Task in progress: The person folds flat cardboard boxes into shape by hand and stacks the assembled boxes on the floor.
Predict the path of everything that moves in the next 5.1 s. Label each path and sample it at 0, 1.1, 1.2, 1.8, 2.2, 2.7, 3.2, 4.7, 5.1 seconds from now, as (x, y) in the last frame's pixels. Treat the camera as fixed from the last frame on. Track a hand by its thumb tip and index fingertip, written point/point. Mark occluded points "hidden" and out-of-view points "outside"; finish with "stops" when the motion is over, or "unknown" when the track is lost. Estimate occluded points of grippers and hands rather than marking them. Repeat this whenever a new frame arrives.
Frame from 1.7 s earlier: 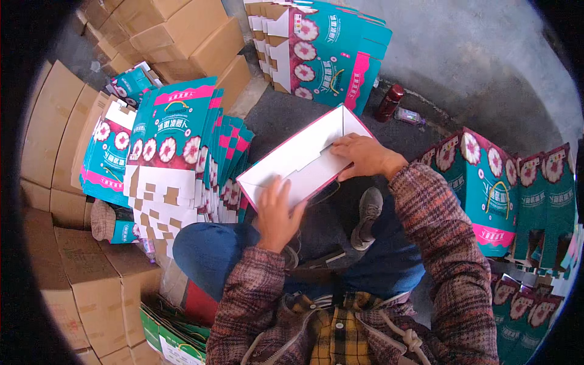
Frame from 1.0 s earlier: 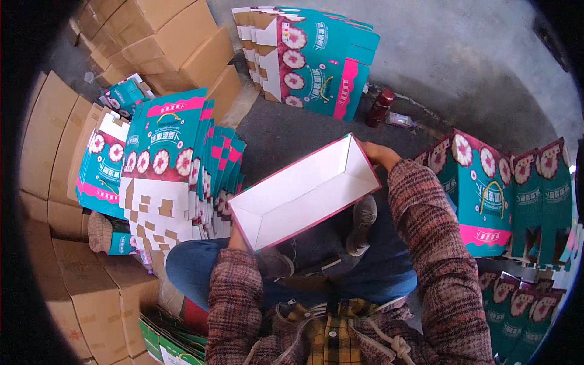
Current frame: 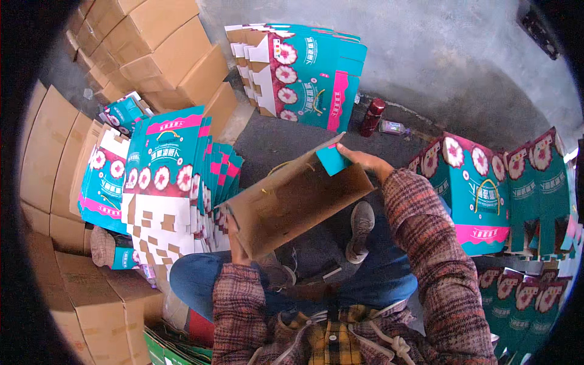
teal and pink cardboard gift box: (297, 198) (292, 190) (291, 190) (296, 196) (298, 196) (300, 195) (292, 197) (493, 184) (508, 169)
left hand: (232, 211)/(245, 200) (268, 210)/(262, 209) (267, 209)/(261, 208) (258, 214)/(255, 211) (245, 217)/(244, 211) (269, 224)/(251, 209) (265, 223)/(253, 211) (462, 235)/(452, 197) (468, 232)/(467, 195)
right hand: (336, 143)/(332, 155) (335, 169)/(341, 164) (332, 170)/(336, 166) (315, 142)/(327, 143) (331, 178)/(330, 154) (335, 165)/(339, 144) (331, 193)/(332, 175) (522, 239)/(522, 231) (533, 237)/(539, 230)

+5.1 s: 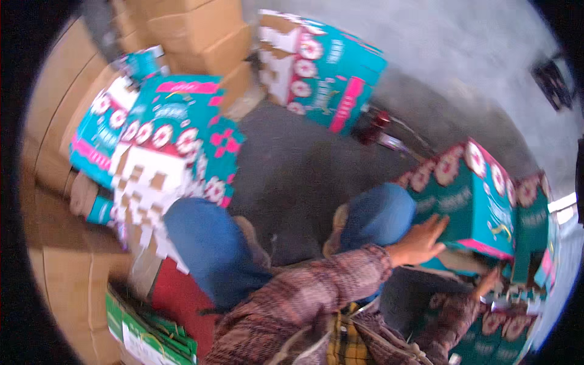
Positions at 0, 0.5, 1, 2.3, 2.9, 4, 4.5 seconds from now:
teal and pink cardboard gift box: (474, 203) (455, 199) stops
teal and pink cardboard gift box: (162, 137) (162, 137) (135, 139) (129, 132) (226, 140) (292, 169) (296, 160)
left hand: (436, 244)/(438, 212) (388, 255)/(399, 237) (169, 172)/(172, 168) (126, 177)/(127, 176) (153, 152)/(151, 144) (295, 161)/(281, 136) (258, 199)/(262, 167)
right hand: (490, 268)/(497, 262) (426, 236)/(429, 220) (312, 174)/(309, 163) (307, 188)/(307, 177) (322, 144)/(334, 109) (306, 131)/(300, 141) (330, 121)/(328, 130)

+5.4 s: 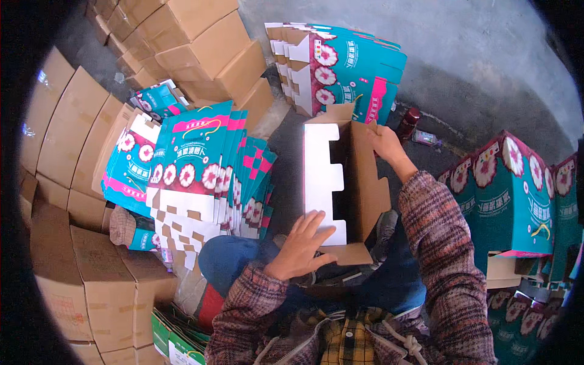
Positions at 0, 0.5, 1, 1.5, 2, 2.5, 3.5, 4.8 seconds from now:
teal and pink cardboard gift box: (342, 187) (341, 179) (328, 184) (327, 188) (319, 186) (322, 186) (319, 194) (326, 186)
left hand: (333, 254)/(332, 224) (345, 233)/(344, 213) (353, 237)/(349, 217) (332, 241)/(325, 218) (320, 227)/(304, 210) (335, 233)/(316, 211) (258, 221)/(274, 214) (273, 226)/(278, 220)
right hand: (365, 128)/(370, 132) (365, 129)/(370, 132) (381, 106)/(375, 118) (364, 124)/(359, 146) (346, 171)/(345, 143) (344, 185)/(342, 167) (356, 127)/(358, 132) (375, 163)/(370, 158)

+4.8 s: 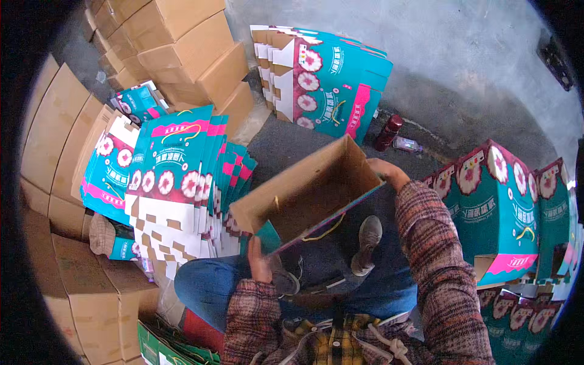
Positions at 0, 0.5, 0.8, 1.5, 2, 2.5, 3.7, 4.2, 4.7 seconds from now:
teal and pink cardboard gift box: (306, 196) (305, 204) (305, 204) (310, 208) (311, 209) (309, 212) (313, 208) (311, 205) (311, 202)
left hand: (254, 237)/(259, 231) (270, 230)/(258, 219) (287, 228)/(273, 220) (272, 232)/(267, 230) (270, 231)/(269, 230) (259, 230)/(261, 230) (269, 229)/(272, 234) (255, 230)/(270, 225) (276, 228)/(274, 223)
right hand: (355, 172)/(350, 167) (343, 156)/(345, 158) (325, 174)/(337, 177) (337, 167)/(345, 162) (338, 171)/(352, 152) (341, 187)/(349, 165) (355, 199)/(354, 172) (346, 195)/(344, 159) (340, 181)/(350, 163)

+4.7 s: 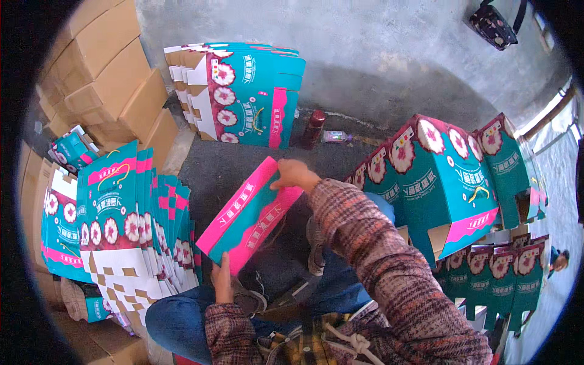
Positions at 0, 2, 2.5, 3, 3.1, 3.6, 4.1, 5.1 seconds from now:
teal and pink cardboard gift box: (447, 182) (447, 182) (447, 182) (447, 182) (405, 190) (414, 186) (424, 199) (433, 234)
teal and pink cardboard gift box: (250, 216) (474, 176) (474, 176) (474, 176) (463, 181) (475, 176) (482, 186) (480, 197)
stack of nested teal gift boxes: (406, 180) (406, 180) (406, 180) (406, 180) (414, 207) (424, 208) (430, 220) (425, 255)
left hand: (223, 251)/(221, 246) (332, 230)/(328, 213) (335, 228)/(332, 219) (338, 232)/(334, 221) (331, 234)/(327, 223) (277, 251)/(276, 228) (263, 233)/(264, 220) (281, 204)/(278, 197)
right hand: (273, 190)/(279, 169) (319, 206)/(316, 194) (319, 205)/(317, 203) (376, 276)/(372, 275) (372, 268)/(369, 270) (370, 261)/(368, 264) (382, 263)/(380, 266) (386, 252)/(384, 254)

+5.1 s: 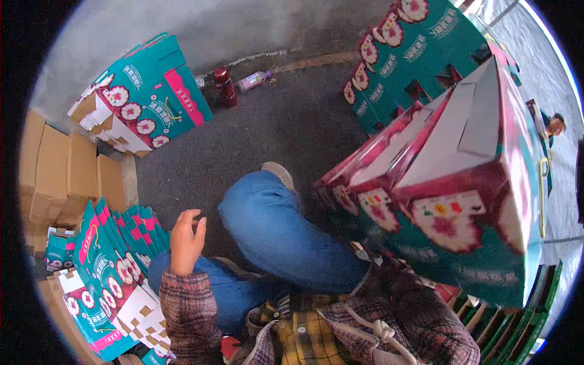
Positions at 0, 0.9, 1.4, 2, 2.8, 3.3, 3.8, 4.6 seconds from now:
teal and pink cardboard gift box: (401, 224) (454, 218) (448, 215) (466, 238) (478, 244) (494, 236) (503, 221) hidden
teal and pink cardboard gift box: (479, 196) (539, 207) (539, 209) (545, 227) (535, 235) (526, 252) (524, 262) hidden
stack of nested teal gift boxes: (411, 214) (485, 209) (490, 214) (490, 231) (486, 229) (473, 233) (386, 230) (386, 230)
left hand: (203, 219)/(197, 211) (196, 225)/(192, 221) (202, 218)/(200, 211) (208, 233)/(204, 223) (207, 243)/(205, 232) (188, 250)/(187, 237) (214, 257)/(206, 249) (153, 312)/(142, 296)
right hand: (372, 196)/(371, 197) (411, 224)/(409, 225) (414, 239)/(412, 240) (382, 225)/(381, 226) (397, 220)/(396, 220) (405, 214)/(404, 214) (381, 203)/(376, 202) (169, 243)/(155, 233)

